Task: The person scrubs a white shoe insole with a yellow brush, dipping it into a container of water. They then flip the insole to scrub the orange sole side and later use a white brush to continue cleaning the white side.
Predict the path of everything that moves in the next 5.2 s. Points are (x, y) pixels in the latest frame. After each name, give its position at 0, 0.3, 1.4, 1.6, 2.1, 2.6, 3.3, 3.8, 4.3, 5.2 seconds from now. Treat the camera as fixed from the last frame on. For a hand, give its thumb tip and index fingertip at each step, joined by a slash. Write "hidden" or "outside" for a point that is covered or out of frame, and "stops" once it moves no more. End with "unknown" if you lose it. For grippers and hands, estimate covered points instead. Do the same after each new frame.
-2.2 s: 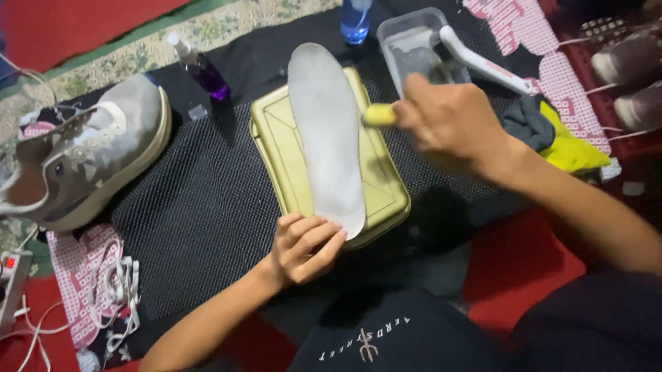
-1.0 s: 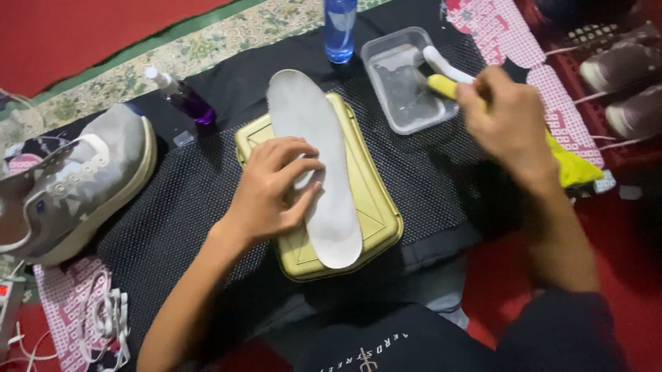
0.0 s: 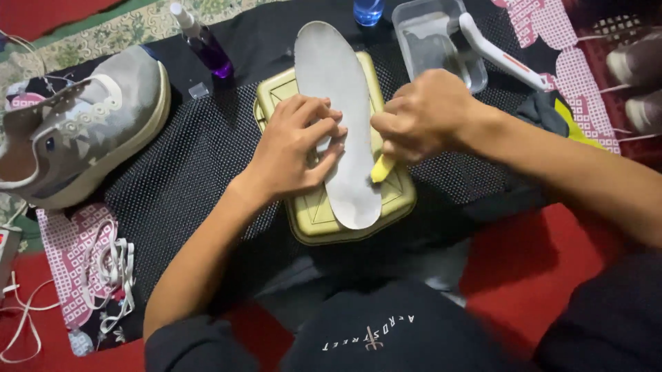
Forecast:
yellow brush: (395, 148) (390, 168) (373, 148) (361, 196) (355, 171) (361, 137) (353, 180) (360, 136) (360, 177) (374, 183)
left hand: (340, 145)/(332, 139) (340, 148)/(333, 143) (339, 144)/(331, 142) (336, 143)/(329, 143) (333, 139)/(330, 143) (330, 134)/(337, 133) (329, 142)/(330, 135) (330, 141)/(329, 137) (335, 145)/(327, 138) (335, 143)/(328, 136)
right hand: (380, 155)/(396, 137) (382, 175)/(393, 155) (362, 154)/(376, 135) (348, 187)/(358, 168) (349, 166)/(351, 142) (354, 149)/(356, 125) (341, 159)/(364, 154) (351, 143)/(358, 125) (355, 184)/(362, 163) (370, 186)/(374, 163)

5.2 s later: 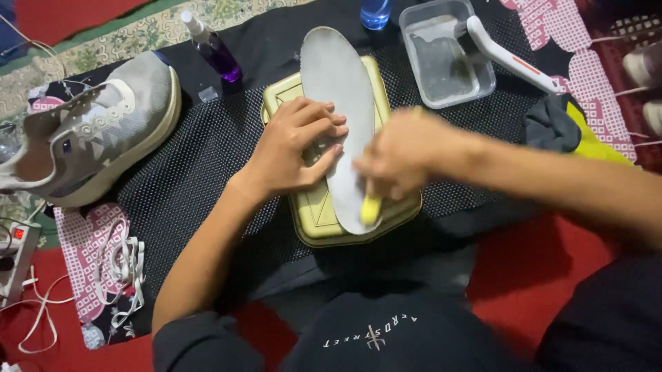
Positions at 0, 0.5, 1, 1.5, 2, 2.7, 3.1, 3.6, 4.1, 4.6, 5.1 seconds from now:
yellow brush: (379, 186) (385, 199) (392, 163) (383, 160) (363, 207) (364, 146) (362, 171) (377, 151) (380, 201) (392, 146) (380, 164)
right hand: (374, 189)/(379, 166) (396, 191)/(385, 166) (389, 175)/(388, 151) (377, 183)/(381, 157) (350, 205)/(361, 185) (356, 164)/(365, 142) (360, 174)/(372, 154) (371, 164)/(381, 147) (375, 179)/(377, 167) (381, 157)/(390, 136) (371, 180)/(375, 156)

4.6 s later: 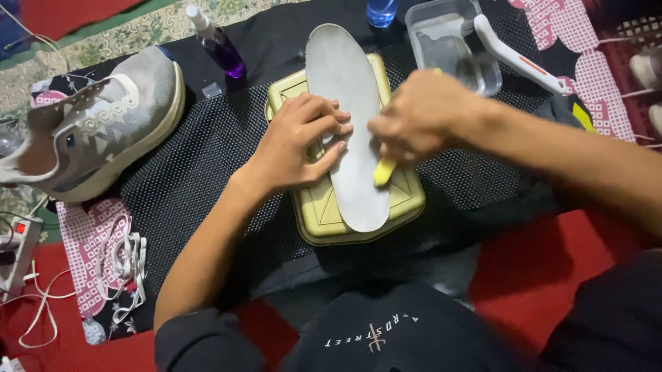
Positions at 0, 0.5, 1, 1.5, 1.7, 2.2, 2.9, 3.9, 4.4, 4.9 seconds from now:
white insole with orange underside: (349, 126) (347, 128) (350, 131) (350, 124) (350, 129) (351, 131) (349, 134) (243, 62) (258, 58) (230, 20)
yellow brush: (398, 146) (386, 163) (366, 203) (365, 160) (369, 142) (359, 184) (377, 125) outside outside (413, 13)
left hand: (345, 145)/(338, 139) (343, 144)/(335, 138) (344, 146)/(337, 140) (343, 145)/(336, 138) (342, 146)/(335, 140) (337, 140)/(337, 144) (335, 150)/(340, 141) (136, 81)/(168, 70) (116, 67)/(163, 52) (91, 77)/(134, 51)
right hand: (386, 156)/(397, 136) (377, 180)/(381, 156) (354, 196)/(366, 178) (354, 166)/(362, 145) (360, 155)/(365, 135) (352, 176)/(355, 157) (372, 119)/(379, 107) (417, 1)/outside (404, 25)/outside (359, 66)/(387, 10)

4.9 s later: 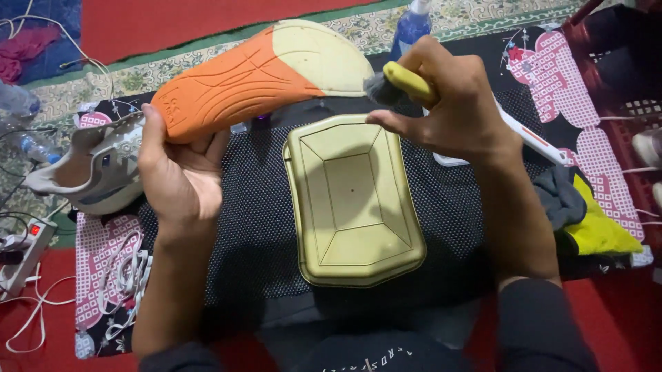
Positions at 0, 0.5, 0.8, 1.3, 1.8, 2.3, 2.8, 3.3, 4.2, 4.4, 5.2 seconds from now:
white insole with orange underside: (264, 74) (260, 73) (259, 70) (248, 68) (248, 73) (250, 76) (243, 71) (228, 89) (346, 194) (352, 193) (362, 185)
yellow brush: (419, 87) (407, 97) (405, 82) (412, 50) (388, 93) (386, 99) (384, 80) (419, 58) (396, 88) (388, 123) (486, 157)
left hand: (143, 114)/(180, 93) (145, 115)/(181, 98) (141, 116)/(177, 97) (134, 117)/(168, 97) (139, 118)/(174, 99) (133, 117)/(167, 98) (131, 116)/(169, 92) (136, 127)/(169, 105) (375, 297)/(371, 284) (368, 259)/(378, 243) (389, 247)/(389, 244)
right hand: (369, 123)/(396, 83) (379, 104)/(374, 85) (388, 88)/(379, 81) (385, 56)/(384, 69) (350, 96)/(358, 80) (345, 115)/(355, 116) (367, 91)/(362, 96) (386, 77)/(392, 58) (396, 107)/(391, 92) (385, 113)/(397, 125) (477, 159)/(486, 150)

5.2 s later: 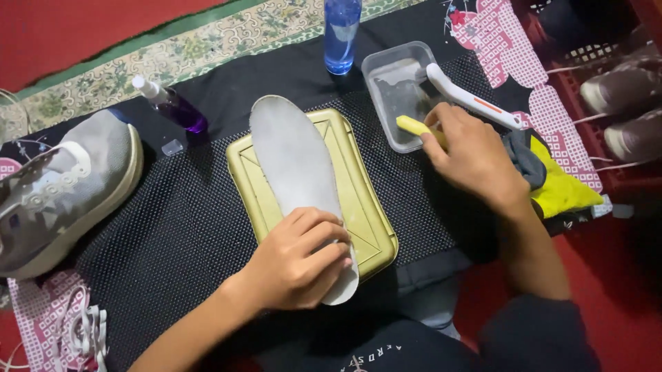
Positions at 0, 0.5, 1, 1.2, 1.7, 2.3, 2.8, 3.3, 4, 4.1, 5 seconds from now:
white insole with orange underside: (305, 194) (304, 193) (302, 196) (301, 196) (305, 202) (307, 205) (305, 204) (306, 205) (307, 212) stops
yellow brush: (435, 135) (439, 127) (464, 129) (465, 132) (445, 131) stops
white brush with orange stripe: (471, 100) (471, 100) (471, 100) (471, 100) (470, 92) (396, 147) (327, 151) (312, 130) (332, 215) (333, 217) (283, 151)
left hand: (345, 256)/(344, 253) (342, 259)/(344, 254) (326, 279)/(329, 263) (322, 278)/(326, 264) (307, 291)/(316, 261) (308, 317)/(319, 273) (318, 304)/(322, 274) (319, 313)/(323, 279) (347, 294)/(342, 284) (343, 287)/(345, 279) (344, 270)/(343, 263)
right hand: (427, 138)/(435, 127) (431, 129)/(437, 119) (455, 132)/(463, 118) (463, 128)/(471, 124) (476, 111)/(478, 95) (398, 116)/(413, 125) (324, 130)/(353, 126) (310, 137)/(344, 122) (373, 238)/(341, 194) (384, 245)/(346, 197) (329, 168)/(301, 139)

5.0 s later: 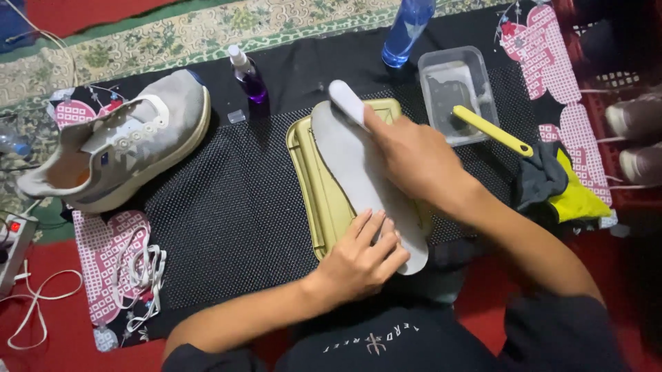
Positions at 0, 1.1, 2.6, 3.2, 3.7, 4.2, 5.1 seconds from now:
white insole with orange underside: (367, 186) (381, 205) (379, 198) stops
white brush with orange stripe: (376, 126) (403, 191) (392, 153) (417, 200) (403, 181) (410, 157) (404, 183)
left hand: (398, 243)/(396, 237) (392, 251)/(400, 225) (381, 250)/(396, 220) (381, 252)/(395, 223) (384, 249)/(396, 225) (383, 249)/(399, 222) (385, 248)/(398, 228)
right hand: (391, 150)/(368, 119) (409, 208)/(398, 181) (406, 162)/(383, 133) (433, 205)/(405, 178) (415, 188)/(389, 162) (417, 170)/(395, 136) (414, 194)/(388, 169)

